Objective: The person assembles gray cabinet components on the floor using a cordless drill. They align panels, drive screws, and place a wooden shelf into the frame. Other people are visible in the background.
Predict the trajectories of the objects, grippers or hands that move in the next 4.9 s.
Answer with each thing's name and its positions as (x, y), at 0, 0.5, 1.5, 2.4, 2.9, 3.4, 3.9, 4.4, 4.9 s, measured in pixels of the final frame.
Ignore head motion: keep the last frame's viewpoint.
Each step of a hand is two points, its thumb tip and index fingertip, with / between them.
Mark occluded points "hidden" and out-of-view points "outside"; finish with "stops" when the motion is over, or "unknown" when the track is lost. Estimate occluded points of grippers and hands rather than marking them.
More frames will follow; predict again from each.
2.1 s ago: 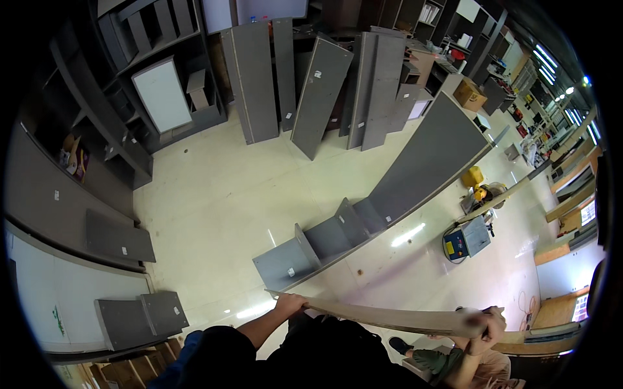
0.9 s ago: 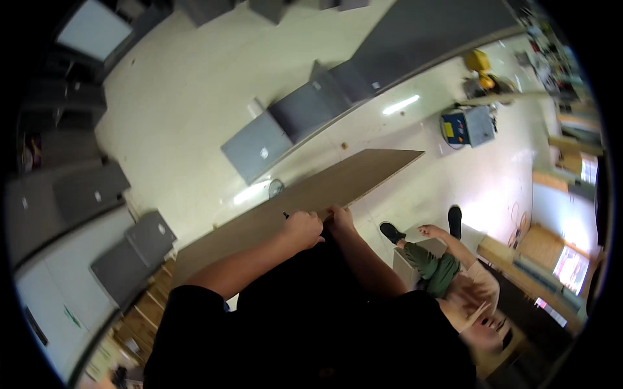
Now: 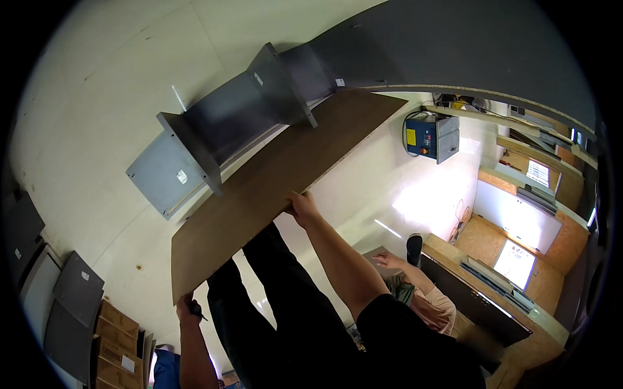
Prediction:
thin brown wooden board: (268, 180) (264, 170) (258, 159) (236, 177) (244, 172) (257, 160) (239, 172) (207, 196) (228, 181)
small black pointed hand tool: (196, 309) (186, 289) (174, 273) (177, 268) (168, 277) (163, 284) hidden hidden hidden
left hand: (184, 294)/(187, 290) (174, 272)/(178, 270) (163, 252)/(167, 253) (164, 254)/(162, 259) (162, 256)/(164, 261) (156, 262)/(158, 265) (164, 258)/(161, 260) (165, 250)/(163, 250) (196, 275)/(203, 276)
right hand: (285, 191)/(283, 185) (283, 166)/(282, 163) (274, 152)/(273, 152) (290, 146)/(288, 150) (289, 149)/(285, 151) (278, 152)/(275, 155) (287, 143)/(286, 149) (251, 173)/(246, 186) (258, 164)/(257, 176)

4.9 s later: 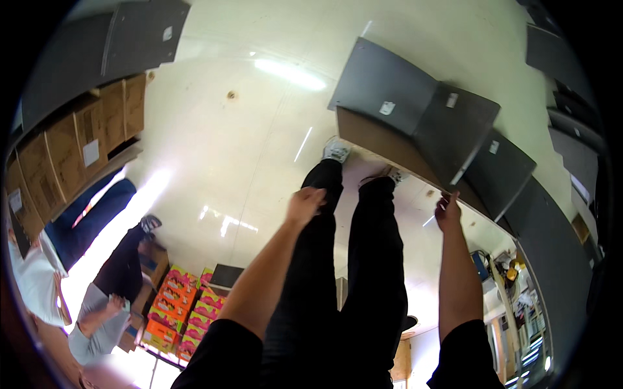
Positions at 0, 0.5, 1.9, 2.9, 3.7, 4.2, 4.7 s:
thin brown wooden board: (421, 165) (422, 163) (442, 170) (458, 186) (441, 180) (445, 177) (445, 177)
small black pointed hand tool: hidden (266, 198) (270, 131) (274, 135) (273, 160) hidden hidden
left hand: (323, 191)/(322, 197) (284, 183)/(280, 180) (291, 108)/(289, 113) (279, 109)/(285, 123) (291, 124)/(283, 146) (319, 268)/(311, 258) (263, 255)/(258, 249)
right hand: (456, 190)/(443, 193) (451, 210)/(463, 201) (458, 192)/(466, 203) (504, 219)/(502, 219) (502, 229)/(497, 230) (405, 280)/(411, 270) (395, 298)/(398, 292)

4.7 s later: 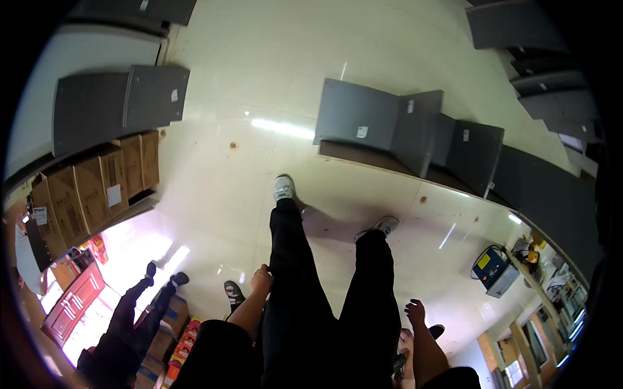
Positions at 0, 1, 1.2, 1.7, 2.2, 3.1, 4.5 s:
small black pointed hand tool: hidden (116, 78) (121, 38) hidden hidden hidden hidden
left hand: (272, 275)/(267, 270) (122, 78)/(120, 71) (131, 40)/(125, 47) outside unknown
right hand: (408, 304)/(410, 299) (300, 173)/(305, 169) (334, 65)/(331, 64) (374, 124)/(370, 129) (492, 53)/(487, 56) unknown

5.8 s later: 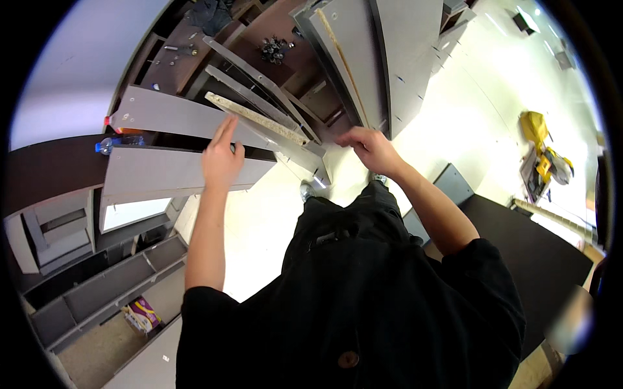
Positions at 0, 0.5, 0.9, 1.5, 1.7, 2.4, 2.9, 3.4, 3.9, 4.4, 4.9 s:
gray grooved cabinet panel with pins: (273, 134) (287, 143) (290, 152) (256, 166) (257, 159) (259, 180) (237, 204) (242, 207) (223, 209) (223, 219) (288, 282)
small black pointed hand tool: (233, 149) (248, 146) (261, 144) (237, 184) (209, 208) (209, 261) (210, 270) (199, 266) (144, 280) hidden hidden
left hand: (236, 142)/(236, 117) (268, 146)/(264, 121) (260, 142)/(259, 119) (245, 178)/(246, 161) (227, 187)/(228, 174) (238, 224)/(247, 214) (221, 230)/(227, 237) (207, 239)/(208, 242) (158, 270)/(163, 260) (119, 308)/(112, 276) (146, 271)/(137, 241)
right hand: (359, 146)/(341, 140) (375, 147)/(365, 139) (365, 156)/(358, 149) (281, 206)/(286, 181) (278, 195)/(282, 182) (275, 215)/(285, 203) (230, 263)/(222, 248) (267, 246)/(267, 241) (298, 254)/(292, 253) (299, 270)/(290, 253) (323, 331)/(332, 316)

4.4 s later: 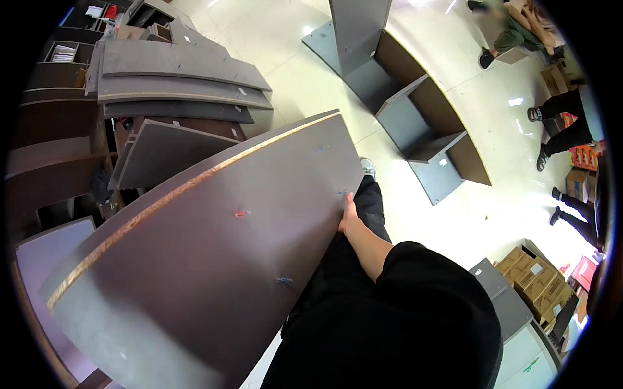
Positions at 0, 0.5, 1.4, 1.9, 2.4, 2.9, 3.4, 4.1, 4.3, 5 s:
gray grooved cabinet panel with pins: (229, 238) (330, 191) (440, 105) (409, 129) (425, 125) (427, 109) (424, 97) (427, 97) (425, 104) (422, 86)
left hand: (150, 377)/(139, 350) (152, 307)/(121, 274) (292, 50)/(290, 57) (309, 81)/(312, 87) (321, 126)/(314, 127) (347, 109)/(349, 102) (388, 86)/(391, 83) (389, 75)/(390, 73) (381, 72)/(383, 75) (388, 86)/(390, 88)
right hand: (352, 192)/(332, 199) (445, 177)/(425, 162) (496, 250)/(498, 238) (475, 240)/(474, 234) (471, 194)/(478, 192) (470, 189)/(474, 186) (459, 181)/(461, 177) (455, 166)/(460, 157) (454, 162)/(459, 154) (459, 176)/(461, 172)

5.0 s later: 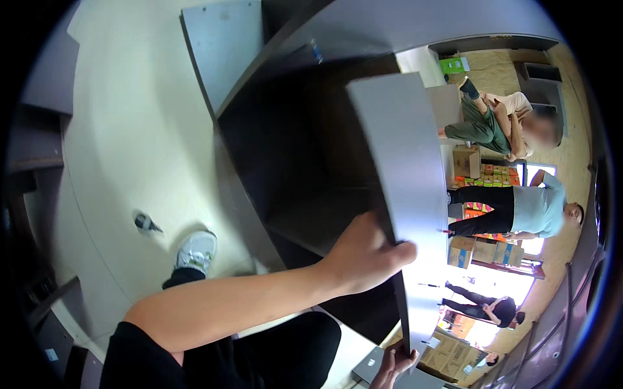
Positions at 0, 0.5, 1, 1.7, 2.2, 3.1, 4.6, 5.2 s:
gray grooved cabinet panel with pins: (414, 209) (397, 199) (394, 199) (393, 197) (390, 196) (393, 234) (351, 205) (410, 277)
left hand: (413, 249)/(403, 246) (383, 218)/(373, 215) (382, 222)/(376, 215) (379, 220)/(374, 212) (374, 214)/(369, 211) (375, 211)/(375, 208) (382, 325)/(365, 309) (401, 320)/(399, 314)
right hand: (415, 349)/(415, 339) (412, 341)/(415, 332) (410, 343)/(412, 333) (405, 341)/(407, 332) (401, 344)/(402, 330) (404, 342)/(392, 336) (400, 348)/(390, 345) (408, 350)/(402, 348)

